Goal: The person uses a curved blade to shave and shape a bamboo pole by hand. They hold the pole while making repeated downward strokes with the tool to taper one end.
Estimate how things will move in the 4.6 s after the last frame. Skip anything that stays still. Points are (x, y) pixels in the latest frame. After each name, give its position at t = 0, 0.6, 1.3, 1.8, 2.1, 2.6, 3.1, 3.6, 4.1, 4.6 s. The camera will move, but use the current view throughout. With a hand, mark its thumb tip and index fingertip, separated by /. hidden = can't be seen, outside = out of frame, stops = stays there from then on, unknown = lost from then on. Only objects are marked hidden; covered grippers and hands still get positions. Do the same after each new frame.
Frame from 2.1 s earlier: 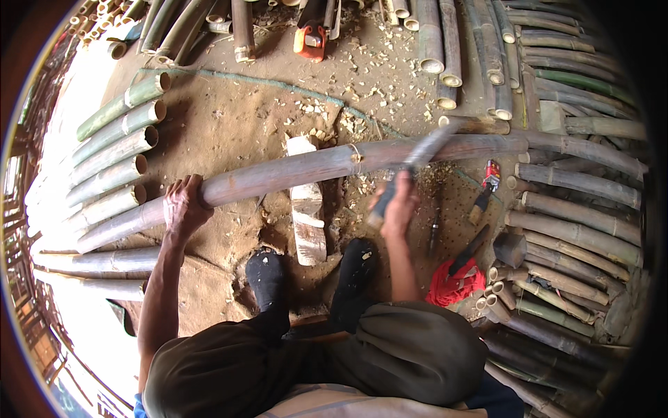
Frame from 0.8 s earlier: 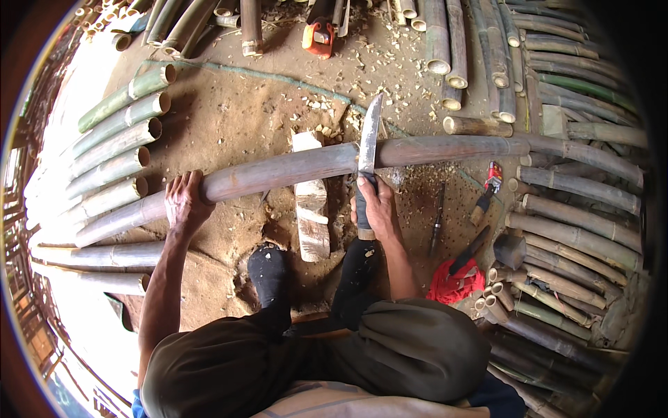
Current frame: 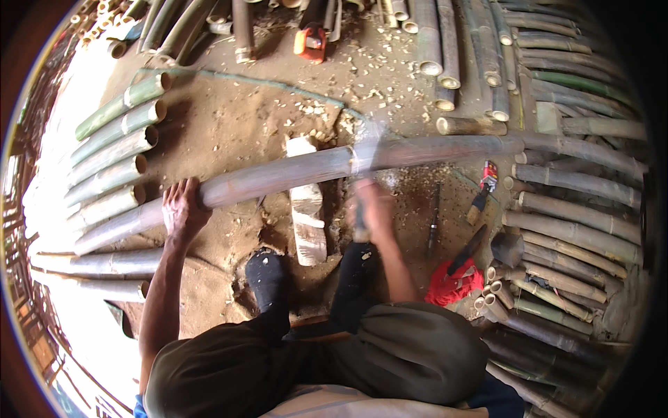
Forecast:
long grey-brown bamboo pole: (326, 164) (326, 162) (282, 173) (275, 166) (277, 162) stops
curved knife with black-wrapped handle: (364, 172) (418, 178) (444, 190) (388, 160) (407, 156) (421, 158) (426, 158) (436, 159) (441, 159) (430, 159)
left hand: (199, 198)/(196, 187) (215, 211)/(214, 172) (150, 232)/(147, 199) (228, 201)/(221, 165) (224, 185)/(219, 162) (225, 192)/(225, 167) stops
right hand: (358, 180)/(352, 194) (392, 191)/(397, 183) (425, 205)/(423, 194) (388, 187)/(403, 182) (411, 176)/(420, 176) (424, 175)/(431, 177) (421, 175)/(429, 177) (421, 173)/(427, 177) (430, 172)/(436, 175) (418, 174)/(422, 176)

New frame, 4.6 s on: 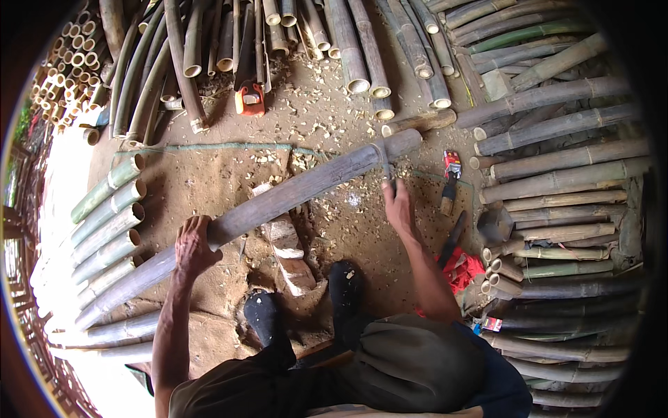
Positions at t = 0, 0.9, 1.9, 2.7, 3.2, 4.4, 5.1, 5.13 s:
curved knife with black-wrapped handle: (388, 169) (376, 180) (398, 175) (397, 177) (399, 176) (399, 171) (410, 179) (422, 182)
right hand: (380, 186)/(386, 187) (378, 194)/(384, 196) (387, 192)/(394, 193) (387, 196)/(396, 196) (393, 194)/(401, 194) (385, 194)/(395, 194) (402, 180)/(410, 182) (405, 184)/(409, 188)

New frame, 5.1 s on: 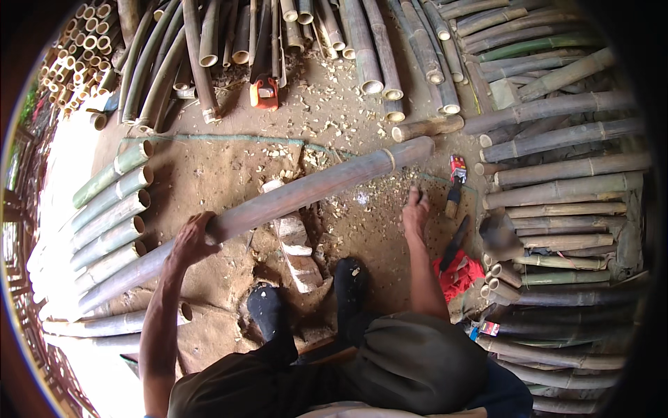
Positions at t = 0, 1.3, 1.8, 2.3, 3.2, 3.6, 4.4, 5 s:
long grey-brown bamboo pole: (265, 207) (304, 204) (286, 214) (274, 224) (285, 219) (286, 219) (281, 220) (281, 222)
curved knife with black-wrapped handle: (420, 183) (403, 211) (369, 205) (337, 208) (340, 182) (358, 178) (321, 195) (320, 199)
left hand: (211, 254)/(206, 219) (268, 259)/(255, 240) (241, 286)/(223, 267) (213, 295)/(205, 287) (211, 300)/(202, 287) stops
right hand: (404, 184)/(407, 189) (400, 218)/(389, 220) (365, 226)/(367, 221) (348, 223)/(341, 224) (347, 197)/(340, 198) (346, 197)/(340, 199) (335, 210)/(330, 213) (334, 204)/(331, 209)

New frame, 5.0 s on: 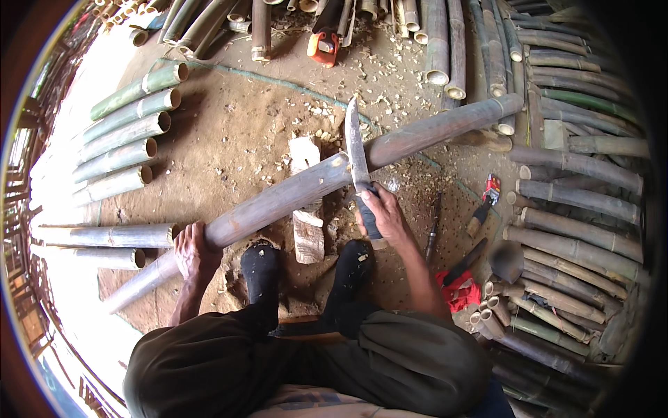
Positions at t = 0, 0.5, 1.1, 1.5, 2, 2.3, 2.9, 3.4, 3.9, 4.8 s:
long grey-brown bamboo pole: (311, 184) (311, 184) (310, 184) (313, 181) (333, 178) (330, 180) (328, 175) (335, 184) (332, 182) (335, 174)
curved knife with black-wrapped handle: (361, 175) (400, 173) (400, 174) (294, 208) (384, 168) (399, 163) (381, 167) (389, 176) (376, 173) (408, 165)
left hand: (209, 239)/(204, 225) (209, 240)/(203, 226) (209, 241)/(203, 227) (210, 242)/(200, 223) (257, 233)/(245, 216) (260, 227)/(247, 213) (265, 230)/(247, 212) (266, 241)/(254, 210) (263, 231)/(252, 209) (265, 233)/(257, 203)
right hand: (375, 185)/(369, 188) (392, 182)/(380, 185) (399, 182)/(381, 190) (311, 252)/(309, 236) (386, 198)/(398, 193) (401, 176)/(409, 180) (397, 179)/(407, 181) (404, 184)/(413, 186) (390, 188)/(401, 188) (403, 176)/(412, 178)

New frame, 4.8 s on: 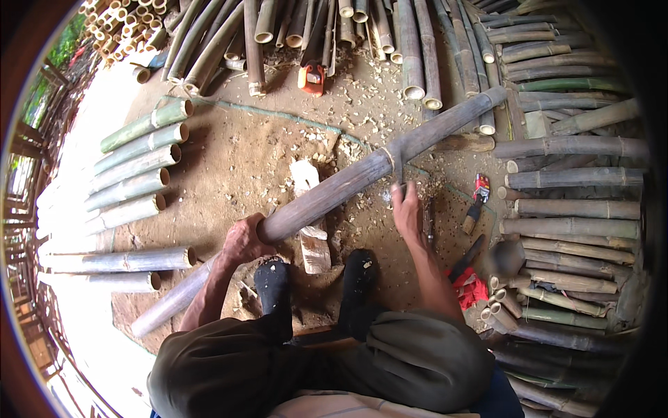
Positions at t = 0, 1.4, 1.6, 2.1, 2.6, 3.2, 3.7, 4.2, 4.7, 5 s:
long grey-brown bamboo pole: (334, 191) (340, 182) (338, 182) (338, 178) (340, 172) (334, 166) (327, 159) (346, 158) (356, 143) (353, 147)
curved knife with black-wrapped handle: (399, 175) (383, 180) (375, 182) (394, 169) (403, 154) (368, 160) (359, 162) (379, 179) (379, 175) (371, 172)
left hand: (275, 250)/(266, 224) (274, 253)/(264, 228) (272, 255)/(264, 227) (273, 247)/(260, 219) (270, 245)/(257, 220) (261, 243)/(253, 217) (256, 236)/(251, 214) (189, 309)/(169, 279) (222, 270)/(214, 256) (281, 215)/(273, 195)
right hand: (395, 185)/(404, 186) (389, 191)/(400, 185) (393, 184)/(403, 182) (393, 177)/(402, 178) (395, 169)/(402, 173) (383, 165)/(392, 166) (370, 172)/(381, 170) (348, 201)/(348, 183) (363, 210)/(371, 204) (367, 200)/(367, 204)

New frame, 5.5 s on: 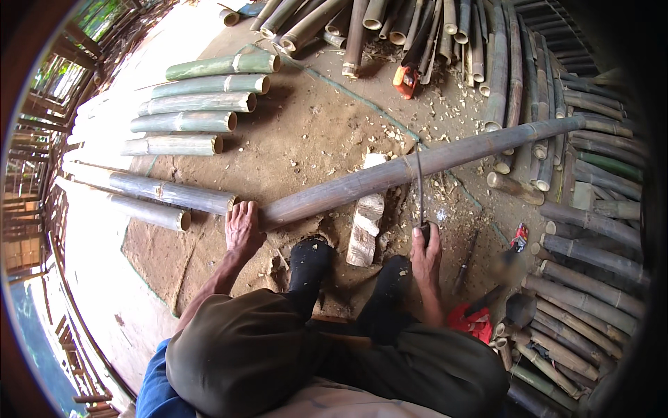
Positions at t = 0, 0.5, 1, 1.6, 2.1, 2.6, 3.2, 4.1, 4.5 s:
long grey-brown bamboo pole: (417, 164) (448, 154) (455, 157) (449, 157) (448, 158) (446, 155) (448, 160) (455, 157) (457, 153)
curved knife with black-wrapped handle: (422, 204) (428, 174) (469, 173) (442, 179) (452, 179) (456, 169) (445, 181) (417, 175) (405, 190)
left hand: (259, 233)/(254, 208) (300, 207)/(295, 192) (318, 224)/(301, 207) (302, 230)/(301, 203) (303, 234)/(300, 202) (308, 224)/(297, 198) (305, 241)/(304, 213) (318, 228)/(309, 209) (322, 223)/(311, 208)
right hand: (414, 229)/(419, 227) (425, 199)/(437, 198) (450, 189)/(458, 193) (450, 191)/(456, 195) (457, 185)/(462, 191) (444, 185)/(447, 189) (446, 188)/(450, 193) (415, 202)/(427, 199) (428, 193)/(437, 196)

